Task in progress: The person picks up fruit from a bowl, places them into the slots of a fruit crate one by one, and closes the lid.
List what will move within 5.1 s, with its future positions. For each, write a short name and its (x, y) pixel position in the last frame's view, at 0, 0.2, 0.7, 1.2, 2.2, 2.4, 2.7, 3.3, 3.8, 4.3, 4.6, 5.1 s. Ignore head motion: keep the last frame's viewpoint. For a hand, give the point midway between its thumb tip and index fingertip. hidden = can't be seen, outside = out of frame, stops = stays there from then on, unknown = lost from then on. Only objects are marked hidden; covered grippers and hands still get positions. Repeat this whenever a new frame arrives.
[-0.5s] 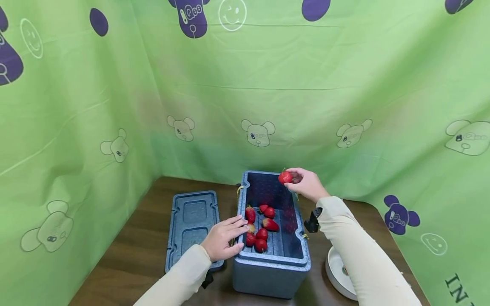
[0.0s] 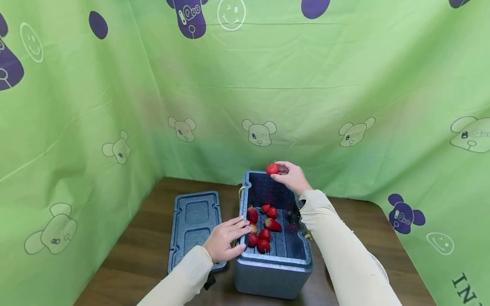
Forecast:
round red strawberry: (273, 170) (269, 169) (262, 182) (260, 193) (267, 225) stops
small red strawberry: (356, 268) (356, 268) (356, 268) (356, 268) (356, 268) (356, 268) (356, 268) (356, 268) (356, 268) (346, 269) (342, 269) (345, 263)
right hand: (286, 171) (282, 170) (275, 182) (273, 194) (295, 183) (315, 186) (366, 211) (385, 247) (374, 262) (361, 265) (355, 270) unknown

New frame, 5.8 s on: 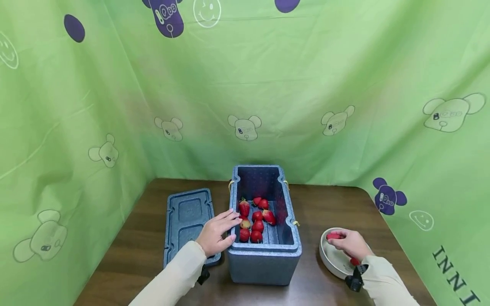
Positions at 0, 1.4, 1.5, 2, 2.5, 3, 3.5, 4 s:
small red strawberry: (334, 236) (300, 177) (295, 174) (274, 166) (260, 168) (256, 182) (252, 186) (246, 204)
right hand: (342, 239) (310, 178) (305, 175) (283, 168) (270, 170) (267, 182) (264, 185) (280, 167)

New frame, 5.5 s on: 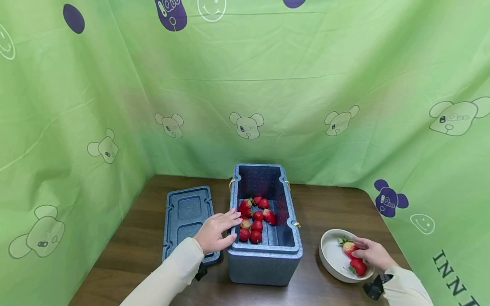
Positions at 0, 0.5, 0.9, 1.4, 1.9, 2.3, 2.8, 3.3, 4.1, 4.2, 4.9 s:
large yellow-topped strawberry: (350, 249) (340, 250) (333, 250) (333, 247) (334, 226) (329, 212) (314, 190) (285, 170) (257, 163) (254, 167) (247, 184)
right hand: (365, 245) (352, 249) (343, 251) (344, 248) (345, 226) (341, 212) (327, 190) (299, 171) (269, 164) (267, 167) (260, 187)

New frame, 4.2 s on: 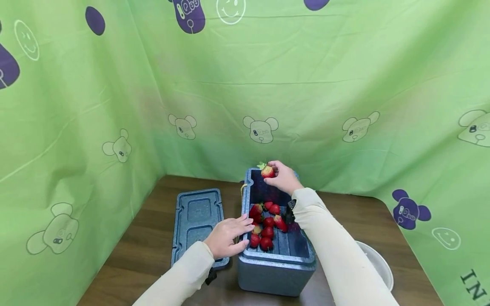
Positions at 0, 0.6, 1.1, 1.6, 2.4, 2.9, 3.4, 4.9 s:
large yellow-topped strawberry: (268, 173) (259, 189) (259, 192) (262, 196) (264, 225) stops
right hand: (280, 172) (272, 192) (272, 193) (275, 197) (318, 190) (382, 225) (382, 250) (375, 278)

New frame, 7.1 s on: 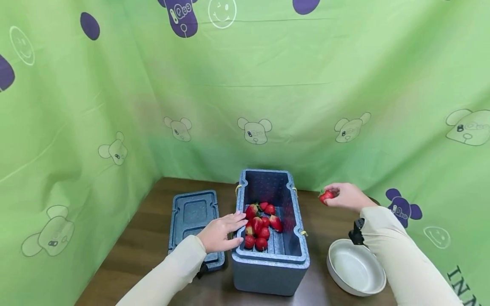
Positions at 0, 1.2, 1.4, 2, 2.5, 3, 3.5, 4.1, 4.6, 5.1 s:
red strawberry with green leaves: (328, 197) (260, 174) (258, 179) (254, 192) (279, 251) stops
left hand: (258, 231) (258, 230) (257, 230) (258, 229) (252, 223) (184, 209) (173, 224) (172, 237) (175, 252) (182, 254)
right hand: (338, 197) (274, 173) (271, 179) (269, 192) (253, 177) (197, 193) (204, 209) (210, 234) (226, 251) (231, 258)

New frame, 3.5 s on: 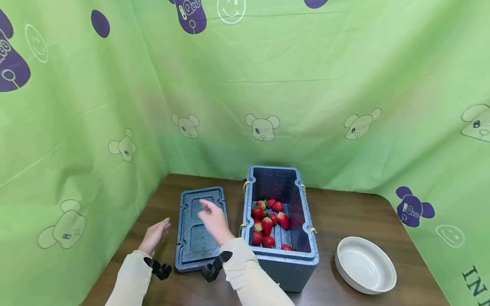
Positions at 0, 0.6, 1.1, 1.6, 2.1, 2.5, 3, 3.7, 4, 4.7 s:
blue foam crate lid: (202, 227) (202, 227) (202, 227) (204, 226) (194, 225) (188, 211) (186, 182) (247, 200) (266, 220) (262, 188)
left hand: (181, 220) (180, 233) (183, 248) (190, 250) (178, 253) (167, 237) (163, 206) (202, 198) (211, 203) (226, 193)
right hand: (212, 206) (218, 231) (234, 248) (239, 254) (230, 248) (223, 231) (228, 205) (302, 207) (328, 212) (340, 212)

